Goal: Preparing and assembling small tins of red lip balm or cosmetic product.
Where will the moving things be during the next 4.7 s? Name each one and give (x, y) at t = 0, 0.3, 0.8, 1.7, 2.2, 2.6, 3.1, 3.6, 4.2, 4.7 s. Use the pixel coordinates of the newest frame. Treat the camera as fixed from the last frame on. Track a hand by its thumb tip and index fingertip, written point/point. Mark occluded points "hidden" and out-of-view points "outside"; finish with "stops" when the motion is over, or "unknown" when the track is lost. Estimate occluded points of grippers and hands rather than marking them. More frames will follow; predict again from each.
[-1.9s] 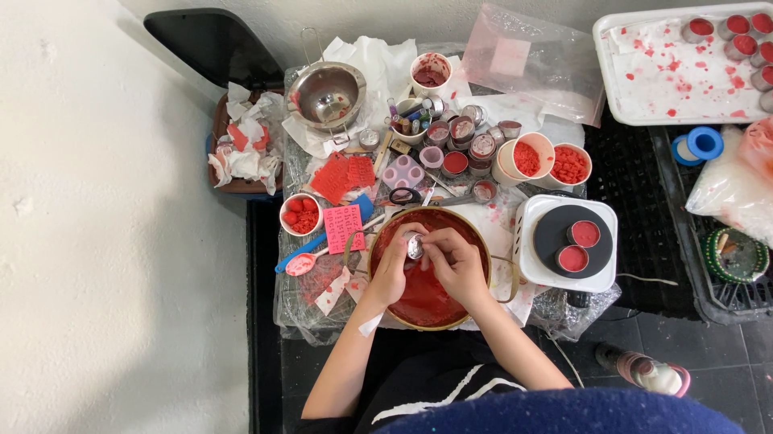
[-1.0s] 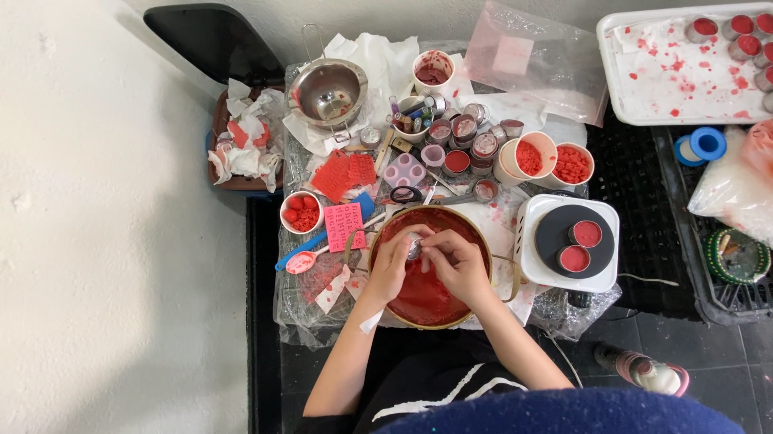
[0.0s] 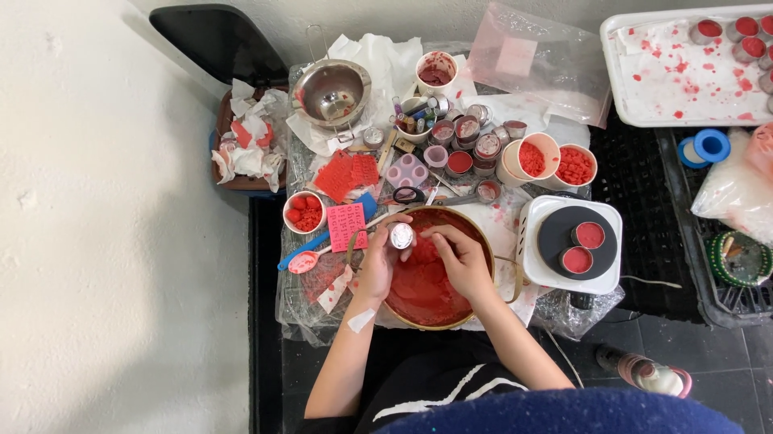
left hand: (384, 224)/(410, 221) (388, 228)/(411, 220) (397, 232)/(413, 225) (401, 234)/(425, 229) (396, 234)/(420, 229) (414, 243)/(418, 220) (414, 245)/(415, 219) (419, 247)/(421, 231) (406, 251)/(414, 219) (409, 240)/(410, 221)

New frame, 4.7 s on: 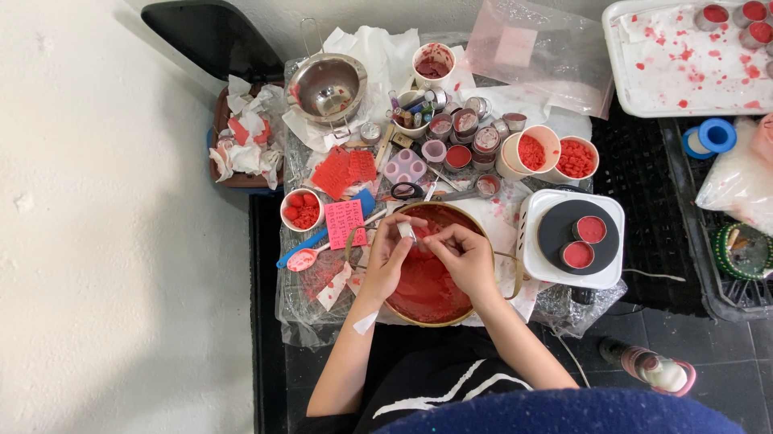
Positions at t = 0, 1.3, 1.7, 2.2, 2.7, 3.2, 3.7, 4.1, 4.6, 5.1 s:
left hand: (409, 237)/(410, 218) (412, 232)/(416, 207) (408, 232)/(415, 206) (413, 238)/(418, 221) (405, 246)/(412, 225) (407, 243)/(411, 211) (413, 239)/(414, 215) (414, 240)/(419, 230) (410, 243)/(408, 229) (413, 247)/(402, 240)

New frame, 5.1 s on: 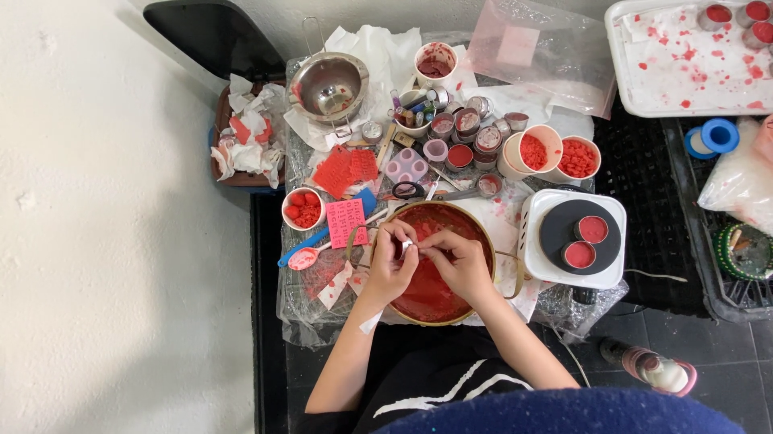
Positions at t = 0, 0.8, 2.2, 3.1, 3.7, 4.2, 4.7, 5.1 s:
left hand: (415, 247)/(404, 240) (405, 246)/(400, 223) (393, 231)/(410, 216) (402, 235)/(421, 225) (406, 236)/(426, 228) (412, 237)/(430, 229) (406, 234)/(428, 229) (398, 233)/(418, 219)
right hand: (426, 249)/(425, 243) (429, 244)/(441, 247) (429, 243)/(426, 236) (431, 242)/(427, 235) (431, 240)/(428, 235) (432, 242)/(429, 236) (437, 241)/(434, 234) (441, 236)/(444, 244)

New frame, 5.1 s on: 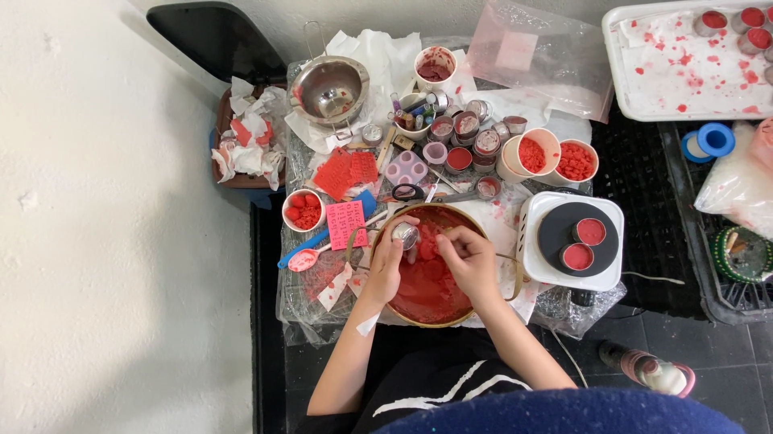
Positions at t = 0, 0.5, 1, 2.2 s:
left hand: (397, 236)/(417, 222) (418, 243)/(420, 222) (409, 238)/(421, 222) (407, 238)/(410, 212)
right hand: (440, 239)/(443, 247) (427, 246)/(430, 245) (435, 248)/(434, 254) (436, 240)/(426, 240)

